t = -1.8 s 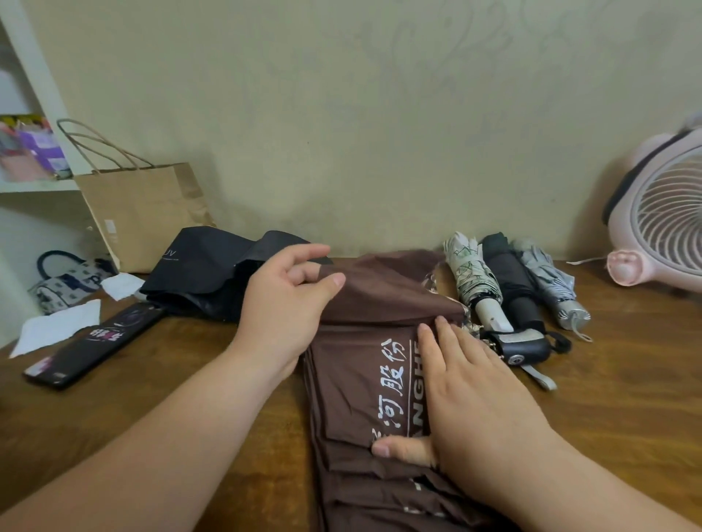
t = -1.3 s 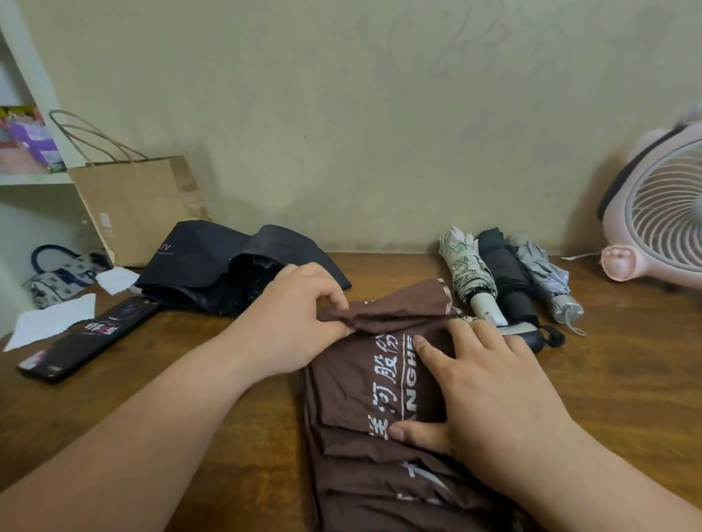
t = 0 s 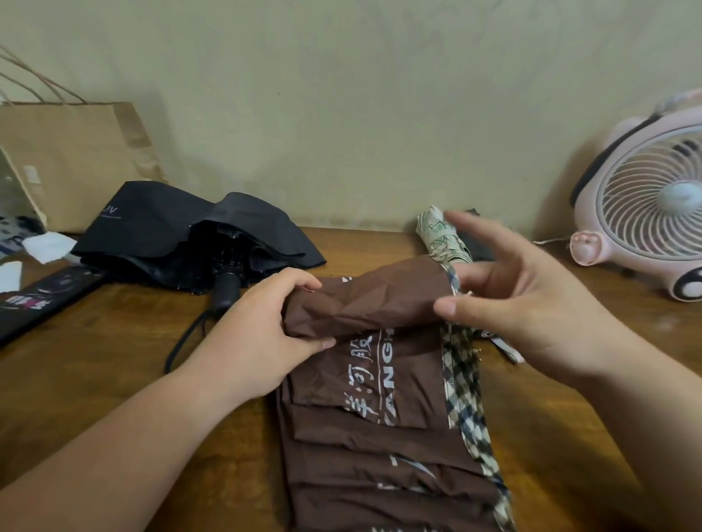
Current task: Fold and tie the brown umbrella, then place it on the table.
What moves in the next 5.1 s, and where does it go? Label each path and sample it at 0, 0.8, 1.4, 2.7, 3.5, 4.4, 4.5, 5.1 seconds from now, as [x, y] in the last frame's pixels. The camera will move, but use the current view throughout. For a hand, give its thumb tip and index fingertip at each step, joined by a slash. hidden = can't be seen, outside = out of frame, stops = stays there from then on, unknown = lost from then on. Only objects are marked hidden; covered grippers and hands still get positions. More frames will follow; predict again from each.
brown folding umbrella with plaid trim: [378, 362] [377, 368] [361, 362] [373, 366] [366, 365] [387, 364] [389, 362] [395, 381]
left hand: [338, 340]/[324, 288] [299, 380]/[297, 391] [327, 391]/[304, 354] [344, 342]/[340, 332] [349, 327]/[357, 278] [392, 390]/[377, 317] [394, 382]/[375, 330] [396, 402]/[399, 312]
right hand: [443, 303]/[442, 211] [438, 372]/[421, 375] [387, 386]/[390, 340] [416, 299]/[412, 277] [388, 385]/[363, 312] [405, 379]/[380, 319] [412, 376]/[392, 303] [424, 404]/[406, 316]

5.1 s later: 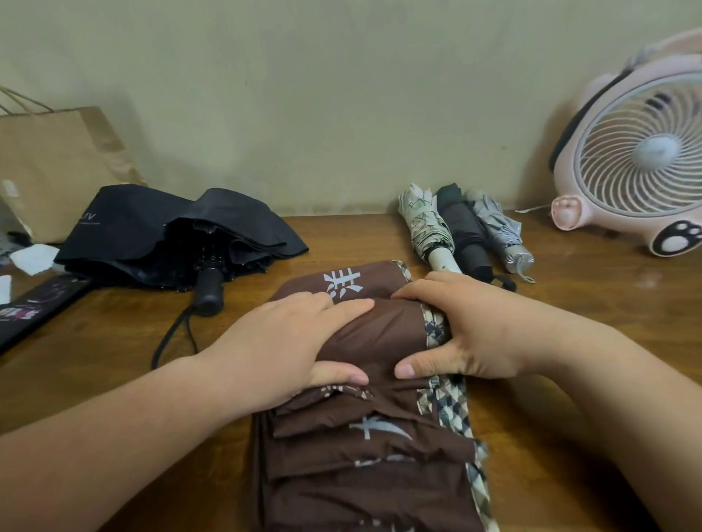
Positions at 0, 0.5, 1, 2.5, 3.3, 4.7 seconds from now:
brown folding umbrella with plaid trim: [373, 356] [385, 363] [361, 365] [384, 364] [391, 361] [350, 395]
left hand: [373, 375]/[375, 290] [379, 377]/[404, 307] [358, 382]/[356, 298] [354, 382]/[384, 324] [361, 379]/[387, 322] [298, 307]/[299, 275]
right hand: [398, 374]/[382, 293] [425, 261]/[406, 240] [368, 376]/[350, 295] [371, 254]/[357, 241] [412, 215]/[402, 202] [397, 375]/[383, 334]

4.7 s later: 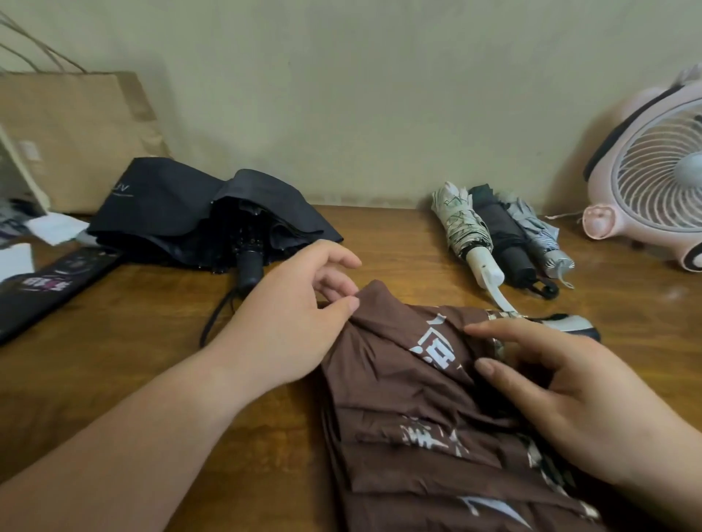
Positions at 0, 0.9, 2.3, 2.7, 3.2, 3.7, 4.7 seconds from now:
brown folding umbrella with plaid trim: [422, 389] [443, 398] [452, 382] [456, 387] [466, 379] [474, 380] [491, 400]
left hand: [360, 297]/[365, 265] [372, 370]/[394, 300] [418, 335]/[380, 272] [380, 323]/[370, 283] [396, 324]/[394, 294] [396, 390]/[415, 358] [400, 374]/[387, 381]
right hand: [477, 372]/[461, 330] [523, 351]/[513, 318] [532, 342]/[528, 319] [522, 318]/[513, 295] [529, 314]/[532, 301] [513, 320]/[527, 295] [494, 343]/[497, 314]

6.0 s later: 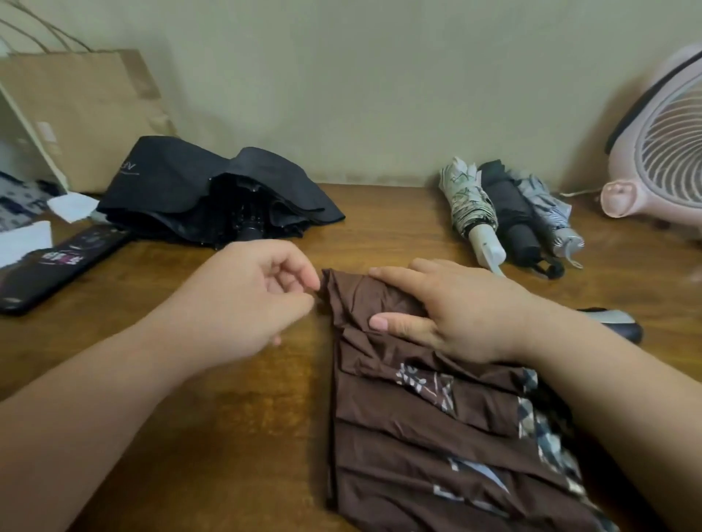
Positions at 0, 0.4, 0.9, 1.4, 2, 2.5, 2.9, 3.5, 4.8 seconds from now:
brown folding umbrella with plaid trim: [439, 362] [438, 368] [448, 378] [444, 376] [439, 372] [453, 353] [446, 347] [420, 281] [468, 302]
left hand: [316, 298]/[321, 299] [347, 334]/[345, 346] [377, 381]/[354, 376] [354, 372]/[351, 392] [480, 289]/[444, 234] [459, 383]/[412, 309] [466, 356]/[438, 309] [381, 296]/[365, 280] [405, 302]/[401, 260]
right hand: [377, 322]/[363, 266] [391, 384]/[369, 264] [411, 375]/[369, 259] [421, 427]/[366, 265] [421, 422]/[385, 271] [503, 380]/[481, 317] [488, 358]/[482, 326] [444, 306]/[441, 262] [546, 392]/[500, 363]

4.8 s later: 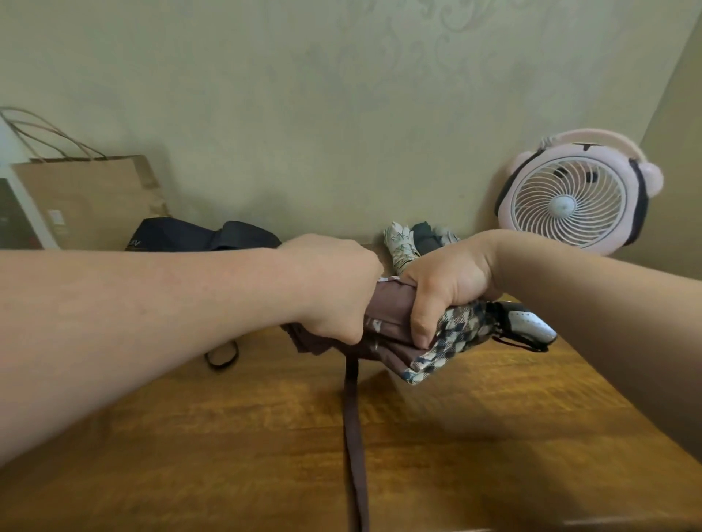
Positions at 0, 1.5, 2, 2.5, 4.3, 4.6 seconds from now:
brown folding umbrella with plaid trim: [389, 318] [356, 330] [363, 338] [345, 311] [327, 219] [307, 230]
right hand: [426, 357]/[414, 354] [366, 368]/[353, 337] [381, 379]/[383, 368] [348, 346]/[348, 316] unknown

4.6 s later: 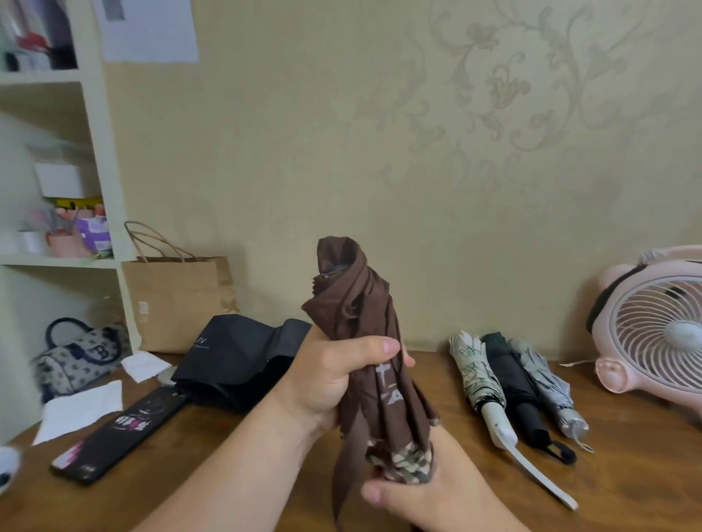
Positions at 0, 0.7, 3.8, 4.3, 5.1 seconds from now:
brown folding umbrella with plaid trim: [373, 367] [316, 416] [379, 372] [371, 396] [383, 383]
left hand: [399, 347]/[401, 347] [319, 377]/[327, 375] [413, 360]/[380, 322] [396, 376]/[409, 335] [392, 337]/[353, 304]
right hand: [381, 364]/[402, 344] outside/[353, 415] unknown

